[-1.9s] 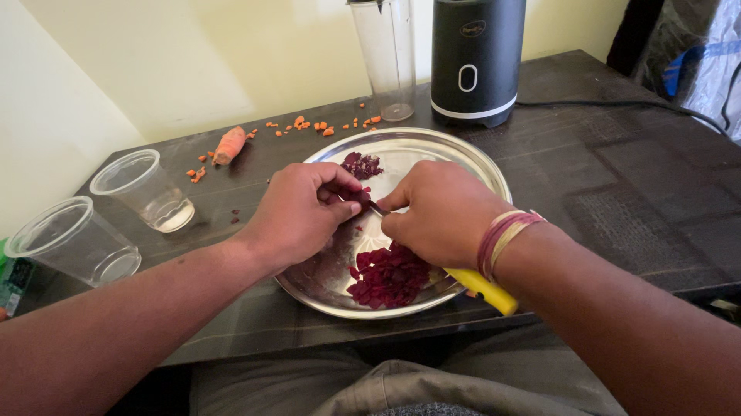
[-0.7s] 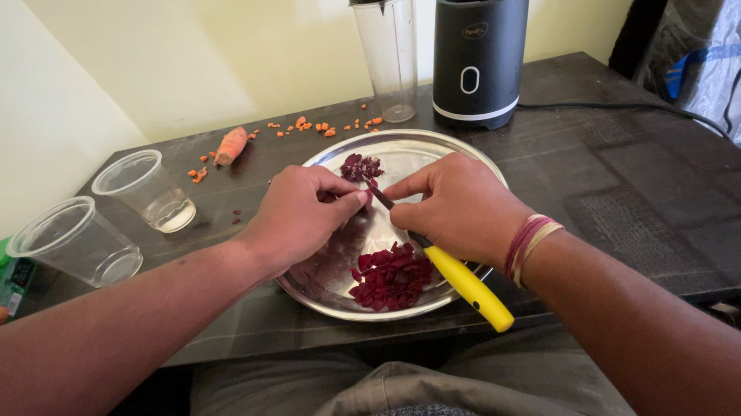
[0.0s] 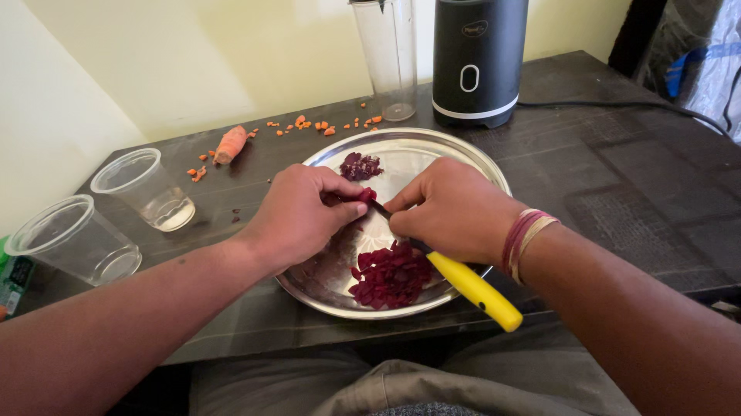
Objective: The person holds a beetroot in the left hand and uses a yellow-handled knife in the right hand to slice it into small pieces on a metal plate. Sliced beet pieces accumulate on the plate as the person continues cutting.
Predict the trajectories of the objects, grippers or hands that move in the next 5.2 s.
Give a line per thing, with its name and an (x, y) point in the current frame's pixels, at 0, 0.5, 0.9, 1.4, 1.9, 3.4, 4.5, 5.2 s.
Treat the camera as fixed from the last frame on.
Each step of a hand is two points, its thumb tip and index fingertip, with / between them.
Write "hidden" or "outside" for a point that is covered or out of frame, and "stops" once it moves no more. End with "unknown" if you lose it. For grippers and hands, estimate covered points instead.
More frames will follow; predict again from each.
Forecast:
right hand: (393, 225)/(389, 218) (395, 211)/(392, 202) (398, 214)/(392, 206) (392, 225)/(395, 217) (398, 214)/(392, 206) (390, 217)/(386, 212) (392, 218)/(389, 209) (394, 226)/(392, 220)

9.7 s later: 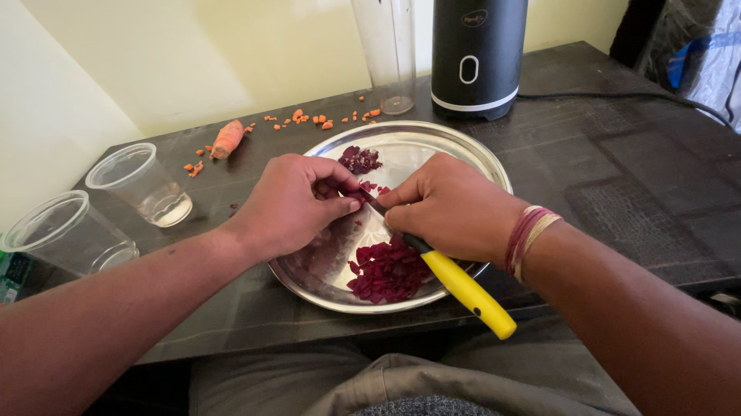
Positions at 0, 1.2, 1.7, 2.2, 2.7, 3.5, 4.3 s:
right hand: (387, 218)/(389, 214) (391, 223)/(396, 221) (393, 218)/(393, 211) (391, 221)/(393, 215) (395, 216)/(389, 200) (389, 229)/(394, 220) (395, 215)/(384, 199)

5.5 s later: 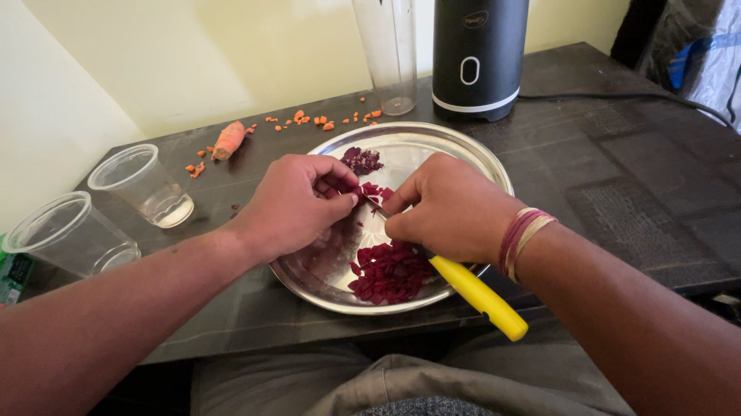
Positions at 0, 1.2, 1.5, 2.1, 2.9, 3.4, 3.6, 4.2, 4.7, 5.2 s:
right hand: (390, 227)/(389, 218) (389, 216)/(385, 201) (390, 217)/(387, 203) (388, 225)/(388, 216) (388, 219)/(385, 205) (387, 217)/(384, 205) (392, 215)/(383, 205) (390, 224)/(394, 213) (387, 218)/(384, 206) (386, 219)/(381, 216)

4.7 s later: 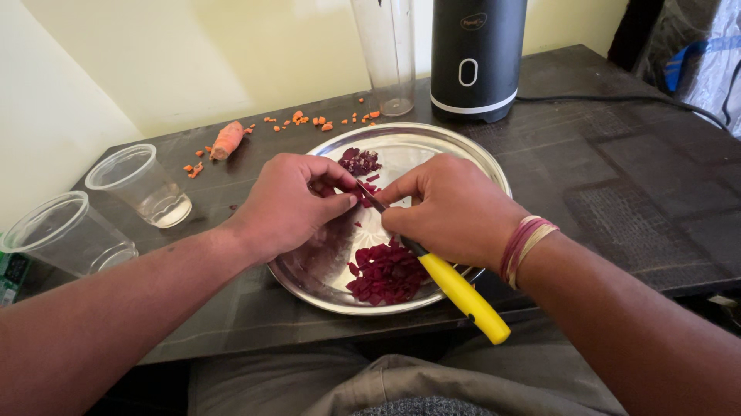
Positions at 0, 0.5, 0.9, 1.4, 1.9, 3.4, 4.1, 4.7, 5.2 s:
right hand: (386, 219)/(383, 206) (385, 220)/(380, 216) (383, 224)/(378, 224) (377, 224)/(379, 221) (383, 220)/(381, 211) (385, 226)/(376, 226) (382, 227)/(378, 218) (384, 219)/(376, 202) (386, 228)/(378, 221)

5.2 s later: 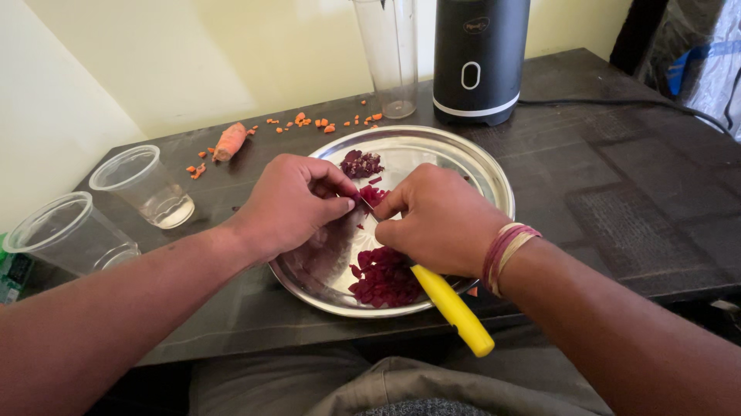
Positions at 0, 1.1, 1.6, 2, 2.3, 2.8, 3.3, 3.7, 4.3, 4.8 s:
right hand: (386, 229)/(379, 223) (376, 221)/(375, 210) (380, 228)/(377, 223) (380, 225)/(377, 222) (380, 225)/(377, 219) (382, 225)/(382, 216) (387, 220)/(382, 202) (379, 220)/(378, 209) (382, 226)/(377, 222) (378, 228)/(381, 221)

